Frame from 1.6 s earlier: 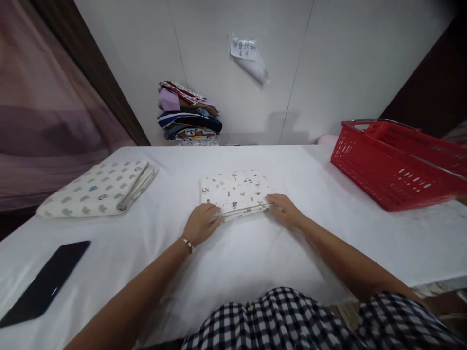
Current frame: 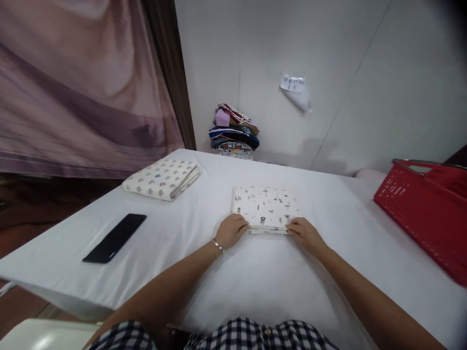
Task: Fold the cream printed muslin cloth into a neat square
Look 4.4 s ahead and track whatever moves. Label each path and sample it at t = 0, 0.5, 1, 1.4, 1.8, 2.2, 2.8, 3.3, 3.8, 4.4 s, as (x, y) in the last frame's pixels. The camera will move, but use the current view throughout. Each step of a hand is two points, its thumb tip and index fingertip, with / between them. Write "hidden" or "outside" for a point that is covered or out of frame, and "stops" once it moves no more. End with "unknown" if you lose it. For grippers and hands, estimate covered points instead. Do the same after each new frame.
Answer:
left hand: (248, 225)/(248, 228) (252, 204)/(244, 196) (252, 195)/(244, 187) (250, 195)/(243, 189) (239, 205)/(236, 201) (232, 226)/(232, 221) (232, 230)/(230, 227) (233, 229)/(233, 230) (232, 226)/(231, 229) (239, 231)/(236, 229)
right hand: (290, 229)/(285, 229) (271, 214)/(273, 204) (275, 197)/(278, 190) (280, 201)/(281, 195) (280, 218)/(277, 211) (253, 225)/(249, 223) (240, 223)/(238, 224) (238, 220)/(238, 224) (239, 220)/(240, 225) (241, 218)/(242, 224)

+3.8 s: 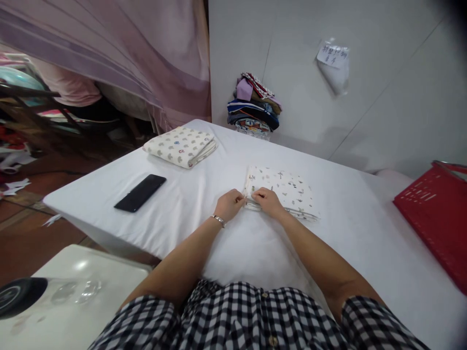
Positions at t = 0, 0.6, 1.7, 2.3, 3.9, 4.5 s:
left hand: (245, 200)/(244, 203) (250, 206)/(248, 203) (247, 203)/(248, 201) (247, 203)/(248, 198) (248, 198)/(247, 199) (258, 210)/(267, 197)
right hand: (252, 196)/(252, 201) (255, 194)/(255, 200) (270, 205)/(265, 202) (331, 219)/(326, 215) (313, 203)/(314, 208) (313, 205)/(311, 203)

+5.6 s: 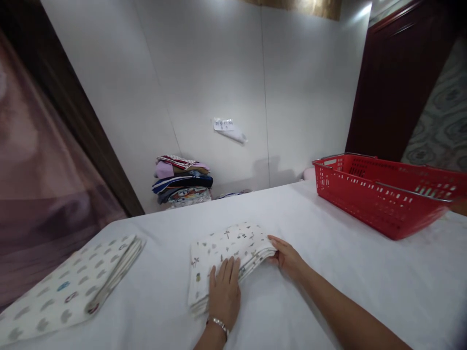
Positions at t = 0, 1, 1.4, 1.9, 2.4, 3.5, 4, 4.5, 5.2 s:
cream muslin cloth with small colorful prints: (229, 255) (244, 257) (286, 280) (262, 282) (263, 281) (263, 283) (266, 285) (266, 288) (263, 282)
left hand: (231, 283)/(239, 260) (203, 300)/(211, 273) (237, 299)/(230, 259) (220, 281)/(218, 274) (218, 282)/(214, 274) (218, 283)/(217, 282) (219, 283)/(218, 275) (219, 283)/(220, 276) (217, 280)/(220, 281)
right hand: (272, 241)/(268, 236) (282, 232)/(279, 229) (310, 190)/(305, 195) (250, 222)/(252, 222) (256, 227)/(254, 223) (252, 229)/(247, 224) (249, 236)/(246, 238) (246, 235)/(244, 237) (231, 263)/(227, 249)

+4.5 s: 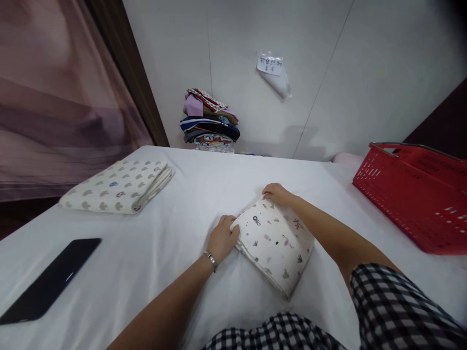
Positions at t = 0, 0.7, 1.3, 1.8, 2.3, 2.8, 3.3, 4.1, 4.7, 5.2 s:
cream muslin cloth with small colorful prints: (275, 243) (275, 238) (276, 234) (274, 229) (271, 231) (278, 225) (280, 227) stops
left hand: (236, 226)/(237, 221) (235, 223)/(236, 225) (235, 222)/(237, 222) (234, 222)/(235, 215) (234, 222)/(235, 216) (239, 226)/(239, 220) (248, 232)/(241, 220) (245, 236)/(241, 228) (245, 237)/(242, 227) (245, 241)/(242, 227)
right hand: (265, 196)/(262, 196) (249, 214)/(246, 201) (254, 243)/(253, 223) (246, 285)/(246, 250) (314, 219)/(320, 212) (308, 197)/(319, 188) (304, 216)/(311, 207) (248, 243)/(247, 245) stops

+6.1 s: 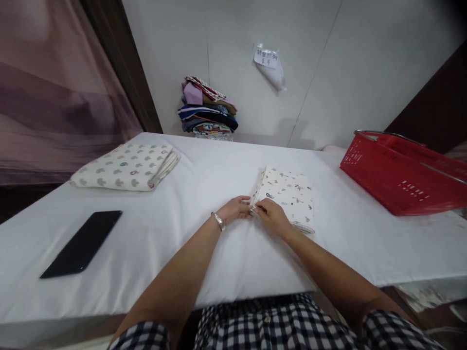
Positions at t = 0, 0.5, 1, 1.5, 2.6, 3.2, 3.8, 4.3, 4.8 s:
left hand: (255, 207)/(252, 199) (254, 206)/(253, 199) (254, 207)/(252, 200) (253, 206)/(248, 210) (252, 203)/(248, 208) (251, 207)/(249, 210) (255, 202)/(251, 201) stops
right hand: (256, 209)/(255, 210) (260, 203)/(258, 205) (256, 210)/(254, 208) (259, 205)/(257, 204) (258, 207)/(255, 203) (259, 206)/(256, 202) (258, 208)/(253, 203) (271, 220)/(264, 212) (307, 229)/(301, 218)

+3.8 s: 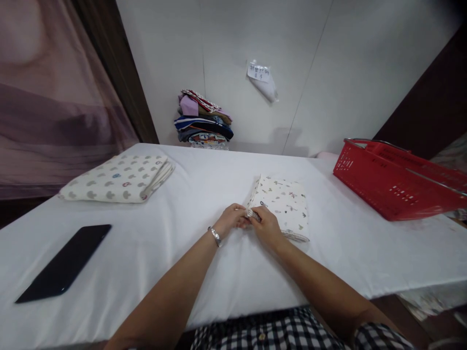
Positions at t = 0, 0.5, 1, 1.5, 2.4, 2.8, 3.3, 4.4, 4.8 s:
left hand: (250, 212)/(245, 211) (253, 211)/(247, 210) (252, 210)/(247, 209) (251, 215)/(246, 211) (245, 219)/(245, 221) (244, 218)/(245, 221) (245, 219)/(245, 221) (253, 205)/(249, 203) (258, 197)/(249, 203)
right hand: (252, 218)/(248, 213) (266, 230)/(259, 222) (302, 239)/(296, 228) (309, 242)/(302, 232) (253, 186)/(256, 180) (250, 184)/(253, 177) (245, 184)/(249, 178) (300, 191)/(303, 187) (292, 191)/(292, 195)

